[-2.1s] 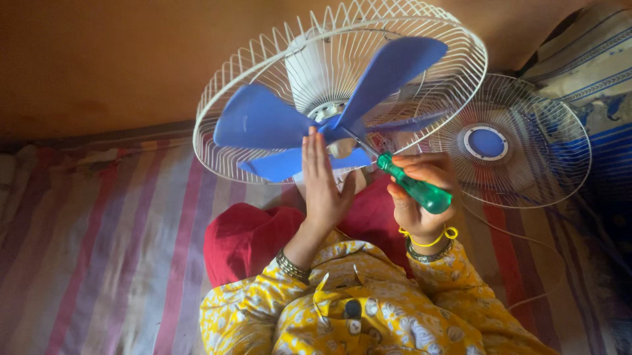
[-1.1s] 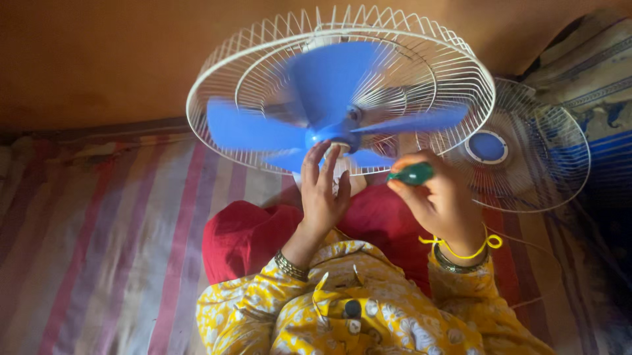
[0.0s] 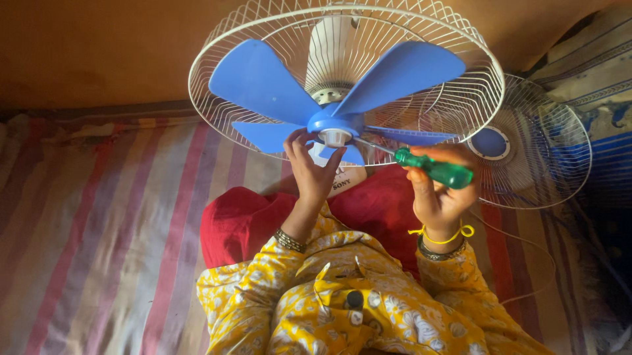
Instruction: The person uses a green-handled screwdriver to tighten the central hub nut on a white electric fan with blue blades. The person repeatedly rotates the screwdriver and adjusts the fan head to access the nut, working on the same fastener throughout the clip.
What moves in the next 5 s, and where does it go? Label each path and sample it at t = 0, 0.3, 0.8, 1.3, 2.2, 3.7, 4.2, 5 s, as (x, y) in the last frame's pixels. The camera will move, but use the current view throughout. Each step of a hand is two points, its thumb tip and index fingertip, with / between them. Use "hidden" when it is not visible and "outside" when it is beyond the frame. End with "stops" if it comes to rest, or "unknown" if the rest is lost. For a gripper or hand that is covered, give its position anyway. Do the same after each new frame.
green-handled screwdriver: (413, 161) (376, 198) (364, 200) (391, 187) (284, 186) stops
white electric fan with blue blades: (338, 105) (341, 102) (342, 104) (336, 103) (342, 102) (360, 101) stops
left hand: (344, 149)/(309, 133) (351, 148)/(319, 134) (347, 138)/(326, 138) (317, 132)/(330, 139) (325, 138)/(321, 134) (335, 100)/(342, 82) (363, 94)/(368, 95) (365, 89)/(369, 95)
right hand: (413, 170)/(427, 153) (364, 221)/(377, 223) (353, 216)/(360, 220) (385, 196)/(407, 188) (353, 138)/(327, 141) (361, 138)/(339, 148) (351, 148)/(354, 160) (346, 146)/(355, 157)

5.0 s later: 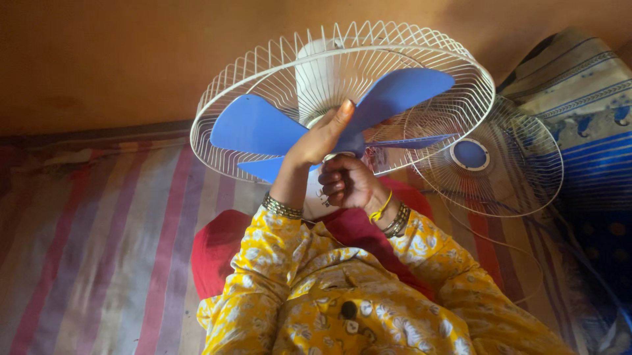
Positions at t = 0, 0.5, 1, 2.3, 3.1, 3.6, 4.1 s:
white electric fan with blue blades: (338, 120) (341, 121) (337, 120) (340, 114) (339, 117) (337, 121) (359, 119)
left hand: (344, 108)/(349, 114) (345, 129)/(370, 110) (366, 111)/(364, 120) (352, 141)/(355, 125) (353, 148)/(358, 129) (354, 160)/(346, 140) (416, 244)/(422, 204)
right hand: (330, 162)/(339, 172) (355, 149)/(336, 167) (330, 153)/(331, 166) (378, 127)/(380, 122) (383, 120)/(373, 126) (384, 123)/(376, 123) (384, 125)/(378, 126)

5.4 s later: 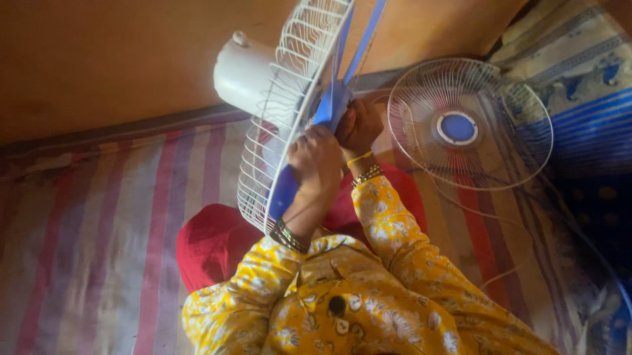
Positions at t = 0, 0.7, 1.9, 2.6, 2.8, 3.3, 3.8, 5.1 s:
green-handled screwdriver: hidden hidden (289, 203) (281, 185) (279, 182) (305, 206) (334, 239) (368, 160)
white electric fan with blue blades: (301, 101) (308, 94) (307, 107) (304, 107) (303, 108) (299, 114) (310, 98) (298, 99)
left hand: (319, 134)/(311, 132) (332, 152)/(310, 138) (260, 147)/(253, 143) (269, 166)/(261, 159) (265, 163)/(259, 157) (132, 105)/(131, 80) (292, 191)/(254, 167) (264, 158)/(251, 142)
right hand: (348, 107)/(349, 112) (345, 109)/(350, 100) (298, 199)/(299, 198) (281, 192)/(278, 188) (294, 180)/(288, 177) (312, 176)/(312, 169) (330, 208)/(327, 203) (393, 165)/(419, 144)

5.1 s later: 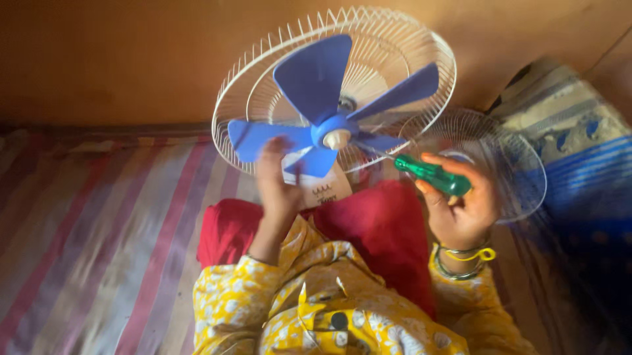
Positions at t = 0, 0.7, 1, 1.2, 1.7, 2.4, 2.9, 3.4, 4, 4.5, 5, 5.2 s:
green-handled screwdriver: (412, 167) (379, 166) (389, 169) (380, 168) (360, 182) (342, 146) (338, 147) (336, 162) (342, 168) stops
white electric fan with blue blades: (337, 114) (327, 127) (340, 130) (343, 132) (341, 125) stops
left hand: (294, 164)/(286, 147) (306, 168)/(296, 155) (317, 172)/(308, 156) (316, 176)/(308, 160) (356, 188)/(350, 173) (331, 155)/(334, 120) (343, 146)/(336, 114) (342, 163)/(335, 134) (345, 164)/(338, 140) (345, 175)/(340, 153) (347, 181)/(342, 158) (342, 173)/(341, 154)
right hand: (422, 182)/(450, 166) (388, 188)/(428, 169) (394, 197)/(438, 185) (382, 193)/(417, 179) (355, 197)/(383, 183) (330, 157)/(346, 140) (322, 149)/(341, 131) (331, 179)/(338, 159) (335, 189)/(357, 168) (328, 205)/(355, 189) (326, 210)/(358, 195) (335, 208)/(348, 189)

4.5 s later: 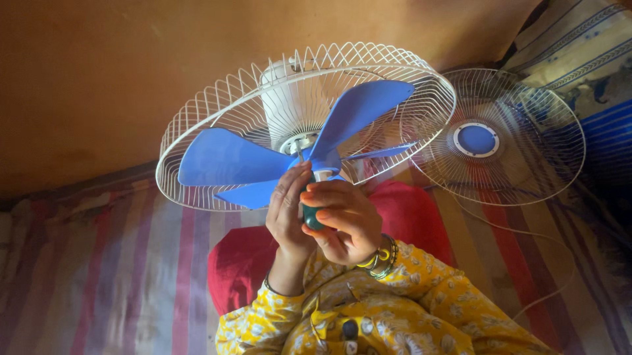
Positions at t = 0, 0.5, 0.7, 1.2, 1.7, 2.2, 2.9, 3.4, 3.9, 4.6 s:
green-handled screwdriver: (309, 197) (310, 196) (307, 195) (306, 192) (301, 180) (312, 168) (301, 178) (311, 180) (317, 172) (307, 186)
left hand: (314, 194)/(304, 173) (319, 200)/(307, 179) (312, 192)/(305, 175) (317, 195)/(305, 164) (302, 185)/(300, 151) (307, 189)/(311, 158) (306, 174)/(290, 152) (316, 176)/(305, 146) (316, 175)/(312, 142) (321, 186)/(309, 155)
right hand: (302, 232)/(320, 215) (299, 239)/(324, 220) (309, 234)/(314, 216) (306, 225)/(306, 207) outside outside (294, 190)/(306, 170) (303, 196)/(307, 173) (312, 185)/(313, 165) (300, 211)/(302, 200)

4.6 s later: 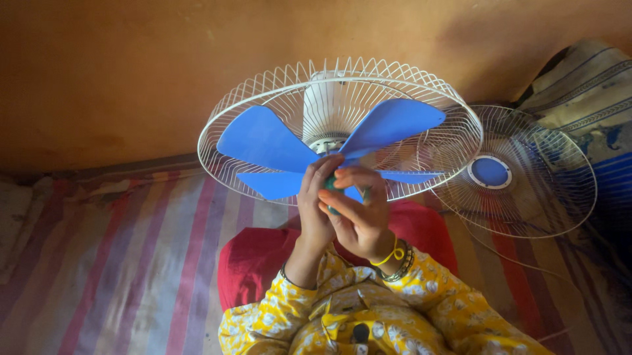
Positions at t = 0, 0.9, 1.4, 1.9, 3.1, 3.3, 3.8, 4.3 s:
green-handled screwdriver: (333, 184) (335, 187) (328, 191) (331, 191) (324, 196) (327, 196) (328, 200) (392, 225)
left hand: (345, 187)/(338, 157) (341, 189)/(333, 167) (335, 208)/(321, 188) (336, 212)/(322, 191) (326, 212)/(320, 190) (327, 211)/(320, 193) (318, 189)/(321, 168) (302, 181)/(302, 162)
right hand: (324, 206)/(329, 194) (329, 213)/(336, 198) (322, 233)/(326, 221) (324, 231)/(331, 218) (310, 233)/(322, 212) (311, 230)/(321, 213) (316, 237)/(322, 227) (388, 261)/(423, 248)

